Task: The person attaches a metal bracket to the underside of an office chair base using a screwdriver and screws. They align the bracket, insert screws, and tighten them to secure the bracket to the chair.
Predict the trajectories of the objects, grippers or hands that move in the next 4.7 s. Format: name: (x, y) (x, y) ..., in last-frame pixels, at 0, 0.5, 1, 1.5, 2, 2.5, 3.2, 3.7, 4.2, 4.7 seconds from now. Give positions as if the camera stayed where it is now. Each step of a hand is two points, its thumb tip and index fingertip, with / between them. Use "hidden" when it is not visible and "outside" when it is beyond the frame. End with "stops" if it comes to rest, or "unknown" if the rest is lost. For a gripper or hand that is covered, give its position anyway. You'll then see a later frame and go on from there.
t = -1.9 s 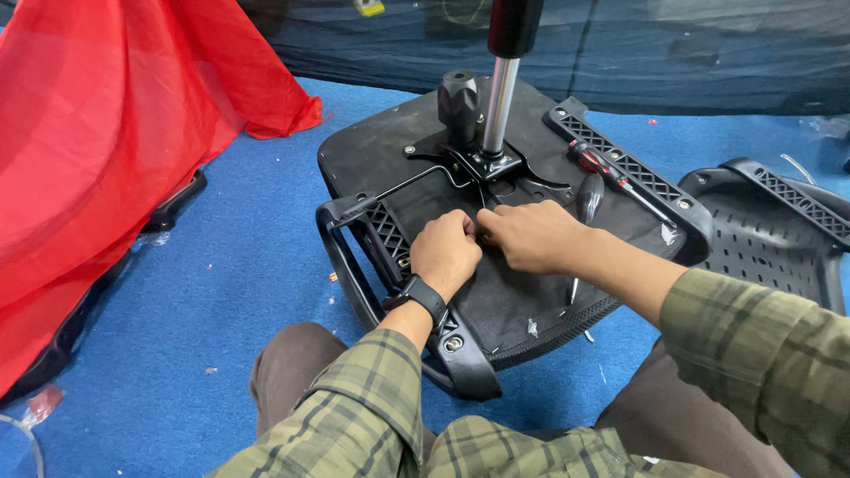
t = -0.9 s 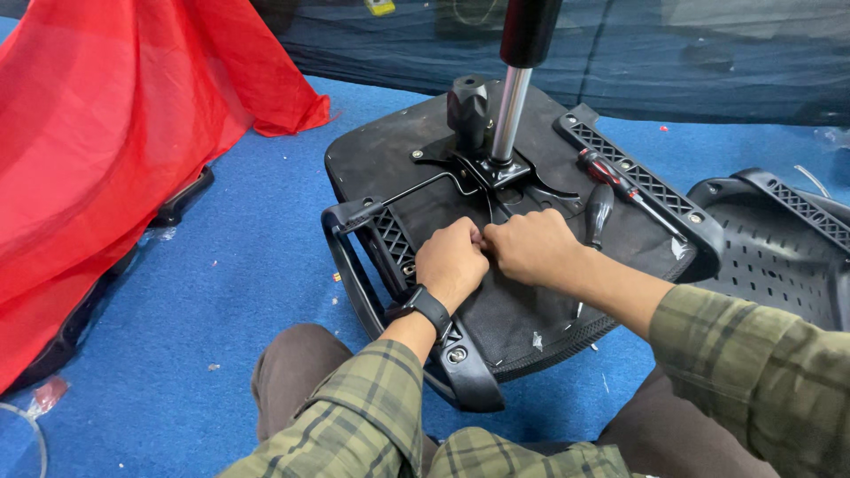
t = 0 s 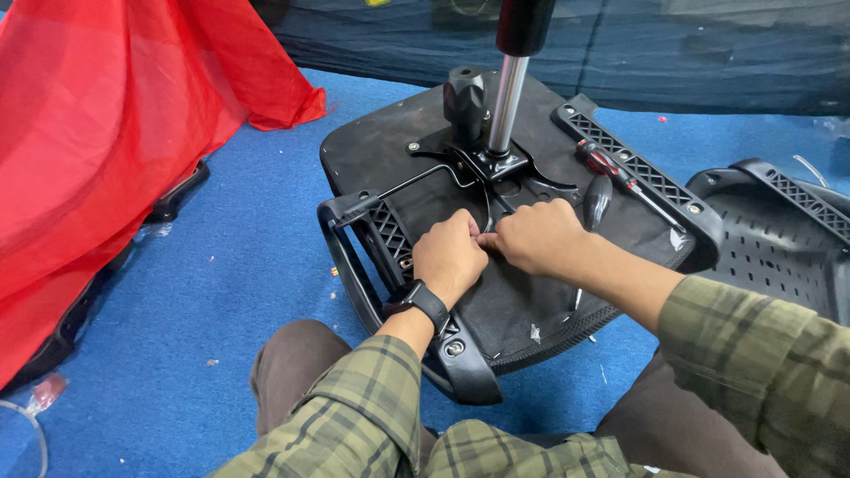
right hand: (484, 243)/(520, 243) (488, 241)/(498, 244) (493, 246)/(494, 240) (491, 244)/(494, 239) (489, 242)/(504, 244) (493, 243)/(505, 240) (490, 243)/(506, 243) (492, 245)/(510, 242) (500, 243)/(501, 228) (500, 245)/(494, 231)

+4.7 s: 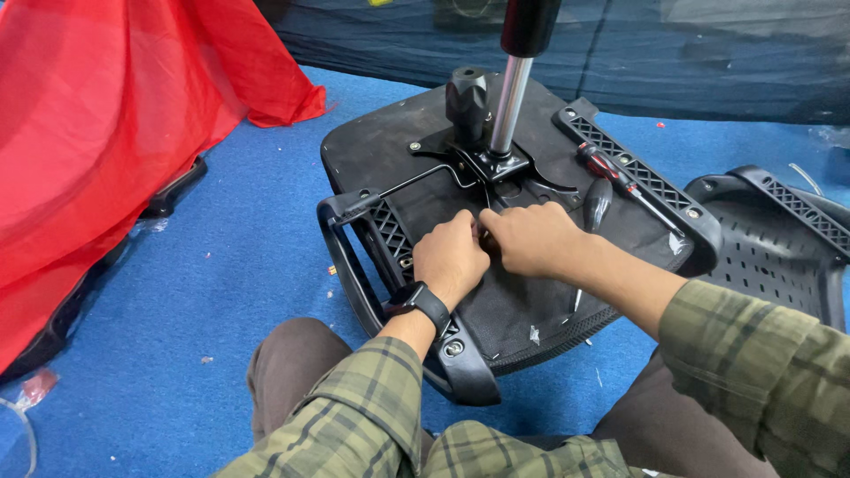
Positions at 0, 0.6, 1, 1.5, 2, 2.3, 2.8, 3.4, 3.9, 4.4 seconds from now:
black-handled screwdriver: (592, 227) (592, 227) (592, 227) (592, 227) (592, 237) (593, 222) (545, 162) (521, 170) stops
left hand: (474, 239)/(472, 234) (475, 241)/(474, 237) (474, 240)/(473, 237) (474, 240)/(473, 237) (472, 240)/(473, 234) (474, 240)/(476, 234) (475, 242)/(476, 237) (475, 241)/(475, 238) (475, 240)/(472, 238) (491, 243)/(488, 236)
right hand: (502, 246)/(496, 232) (489, 241)/(506, 236) (487, 241)/(508, 242) (493, 242)/(527, 242) (580, 218)/(628, 206) (584, 190)/(603, 174) (544, 160)/(565, 89) (517, 169)/(528, 101) (512, 149)/(532, 104) (500, 136)/(501, 100)

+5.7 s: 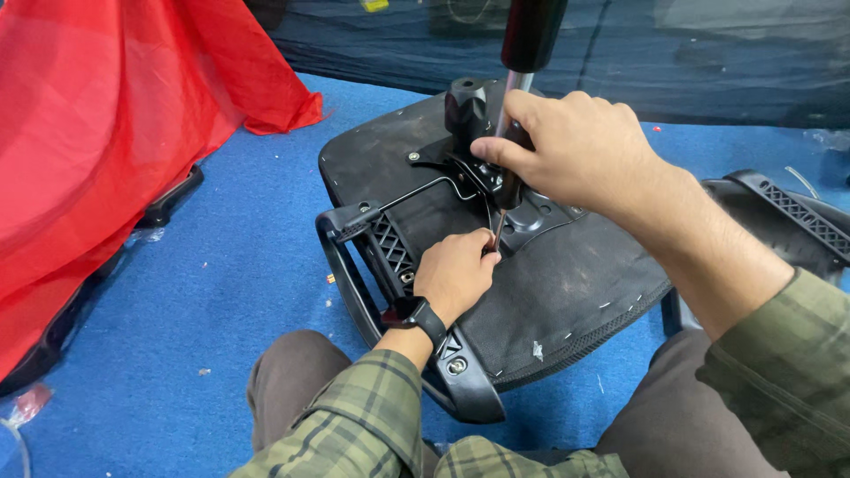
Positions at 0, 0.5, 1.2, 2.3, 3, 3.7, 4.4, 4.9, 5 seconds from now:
black-handled screwdriver: (510, 181) (501, 195) (517, 182) (500, 189) (514, 185) (526, 189) (500, 207) stops
right hand: (491, 150)/(524, 136) (478, 162)/(490, 134) (501, 155)/(529, 135) (487, 150)/(494, 122) (496, 152)/(522, 135) (534, 130)/(550, 129) (496, 154)/(495, 131) (497, 146)/(504, 127) (492, 150)/(493, 131)

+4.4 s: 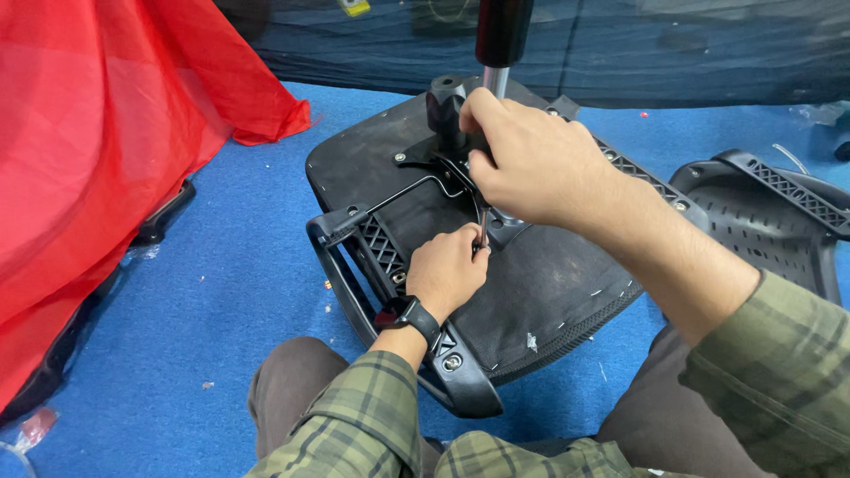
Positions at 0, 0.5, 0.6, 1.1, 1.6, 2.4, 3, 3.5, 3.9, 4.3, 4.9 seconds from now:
black-handled screwdriver: (486, 202) (489, 193) (487, 195) (502, 183) (493, 183) (501, 186) (496, 187) (493, 189) (505, 182) stops
right hand: (479, 149)/(477, 126) (479, 142)/(486, 123) (475, 146)/(475, 127) (507, 126)/(519, 115) (479, 144)/(489, 133) (486, 158)/(507, 134) (482, 160)/(500, 133) (483, 145)/(488, 124) (493, 128)/(518, 127) (488, 148)/(520, 142) (487, 133)/(525, 131)

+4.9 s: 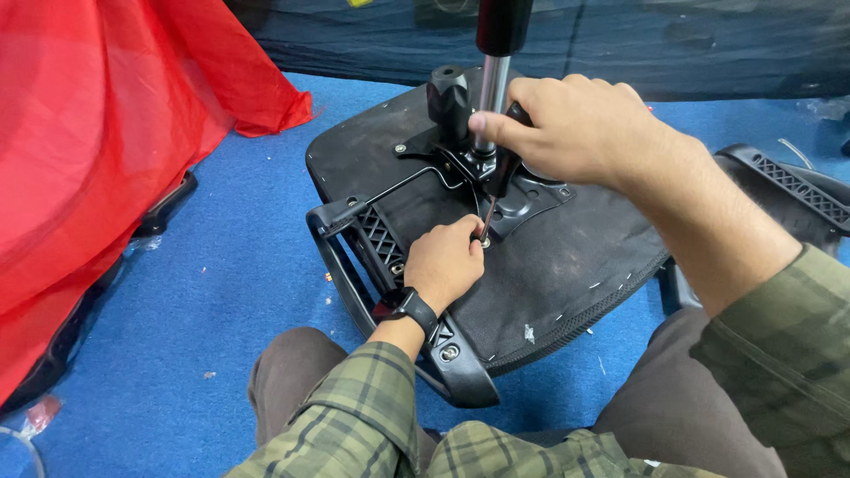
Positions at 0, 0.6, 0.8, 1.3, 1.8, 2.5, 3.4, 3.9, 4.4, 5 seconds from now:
right hand: (486, 126)/(525, 124) (501, 124)/(526, 125) (507, 133)/(510, 117) (493, 132)/(509, 127) (488, 140)/(509, 126) (490, 151)/(512, 130) (495, 140)/(526, 126) (497, 145)/(497, 117) (510, 119)/(513, 113) (504, 130)/(513, 117)

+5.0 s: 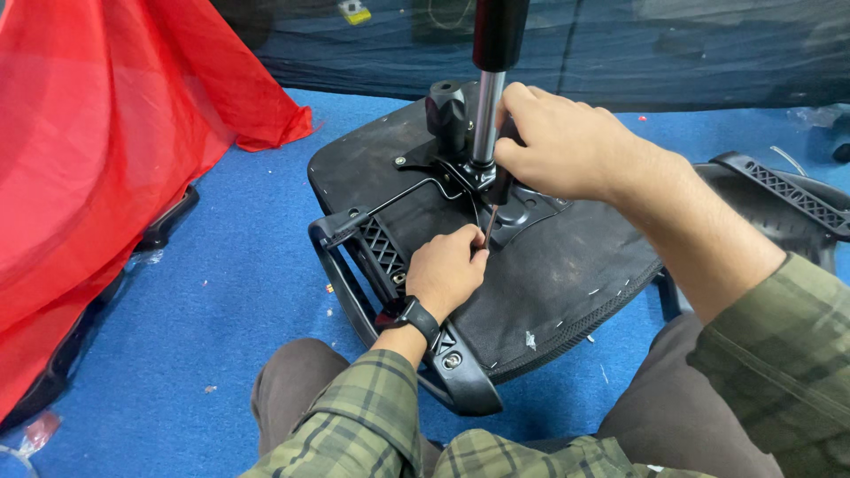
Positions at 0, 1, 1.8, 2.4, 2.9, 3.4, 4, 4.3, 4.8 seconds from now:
black-handled screwdriver: (501, 181) (494, 184) (488, 188) (595, 201) (608, 232) (617, 245) (608, 246) (534, 174) (501, 188)
right hand: (500, 138)/(509, 125) (497, 151)/(493, 132) (461, 164)/(493, 137) (565, 146)/(573, 139) (565, 212)/(574, 186) (563, 212)/(567, 198) (553, 209)/(559, 181) (518, 150)/(527, 113) (489, 168)/(500, 131)

